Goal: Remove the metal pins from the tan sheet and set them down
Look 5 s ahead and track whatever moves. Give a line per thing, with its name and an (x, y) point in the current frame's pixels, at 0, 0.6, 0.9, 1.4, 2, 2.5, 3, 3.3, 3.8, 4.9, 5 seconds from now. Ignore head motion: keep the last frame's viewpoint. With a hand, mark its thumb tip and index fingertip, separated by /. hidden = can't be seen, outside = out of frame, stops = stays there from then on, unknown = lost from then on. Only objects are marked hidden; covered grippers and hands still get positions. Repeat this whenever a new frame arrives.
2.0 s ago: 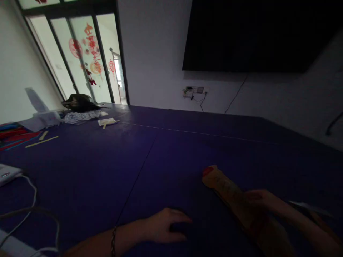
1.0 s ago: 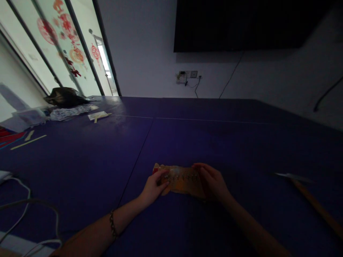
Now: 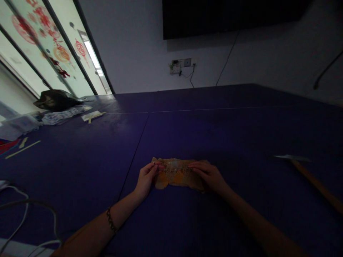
left hand: (158, 165)/(161, 164) (154, 166)/(154, 166) (151, 165)/(148, 165) (162, 172)/(159, 169) (161, 163)/(158, 167) (161, 161)/(161, 162) (167, 168)/(162, 169) (174, 175)/(173, 168) (171, 168)/(171, 171) (168, 162)/(164, 168) (176, 169)/(170, 169)
right hand: (193, 169)/(187, 169) (202, 158)/(196, 159) (190, 171)/(189, 168) (191, 171)/(188, 170) (193, 169)/(191, 170) (205, 158)/(205, 160) (185, 172)/(184, 170) (193, 163)/(191, 166) (189, 165)/(190, 169) (196, 161)/(196, 166) (193, 163)/(194, 166)

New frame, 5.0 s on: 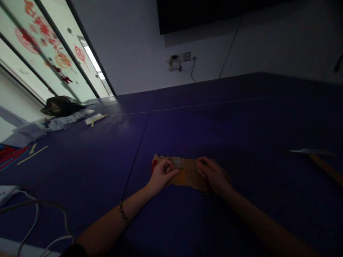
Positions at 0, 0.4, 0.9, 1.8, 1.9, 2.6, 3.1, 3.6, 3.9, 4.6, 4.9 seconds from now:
bunch of metal pins: hidden (177, 170) (165, 166) (167, 173) (167, 175) (169, 171) (169, 171) (168, 172) (167, 174) (170, 175) (170, 175)
left hand: (178, 170)/(172, 170) (180, 171)/(181, 172) (163, 156)/(163, 163) (167, 162)/(173, 167) (169, 163)/(178, 169) (173, 172)/(175, 168) (173, 170)/(175, 167) (175, 169)/(177, 167) (176, 169)/(178, 170) (176, 169)/(178, 173) (176, 170)/(177, 173)

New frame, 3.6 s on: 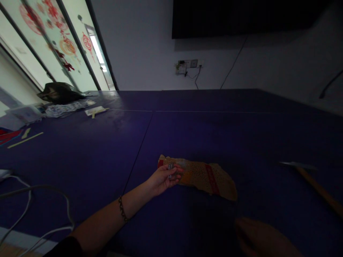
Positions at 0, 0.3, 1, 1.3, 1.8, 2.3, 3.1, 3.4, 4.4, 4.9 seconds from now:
bunch of metal pins: (170, 171) (170, 172) (173, 173) (173, 174) (173, 173) (171, 169) (170, 181) (172, 182) hidden hidden
left hand: (177, 168)/(180, 167) (178, 168)/(180, 169) (178, 168)/(180, 172) (178, 169)/(179, 172) (179, 169)/(180, 172) (178, 172)/(176, 171) (178, 174)/(171, 177) (175, 169)/(176, 169) (182, 184)/(181, 175) (185, 187)/(182, 172)

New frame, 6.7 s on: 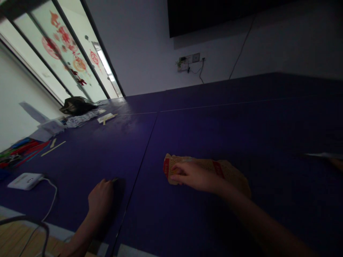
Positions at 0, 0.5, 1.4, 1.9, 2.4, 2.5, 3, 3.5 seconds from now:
tan sheet with red stripes: (204, 172) (204, 172) (204, 172) (204, 172) (204, 172) (204, 172) (201, 175) (203, 179)
bunch of metal pins: (115, 181) (119, 183) (122, 183) (122, 182) (122, 183) (121, 183) (120, 186) (120, 186)
left hand: (108, 188)/(112, 191) (114, 191)/(118, 193) (121, 187)/(120, 188) (123, 186)/(120, 187) (125, 186)/(120, 187) (125, 185)/(121, 183) (185, 210)/(194, 201) (185, 192)/(193, 189)
right hand: (170, 178)/(174, 181) (170, 185)/(173, 185) (170, 193)/(174, 191) (171, 194)/(173, 191) (172, 195)/(177, 194) (174, 192)/(178, 191) (194, 171)/(190, 161) (193, 174)/(192, 164)

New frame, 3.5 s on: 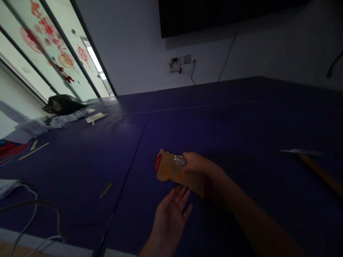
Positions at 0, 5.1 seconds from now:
tan sheet with red stripes: (192, 177) (112, 154)

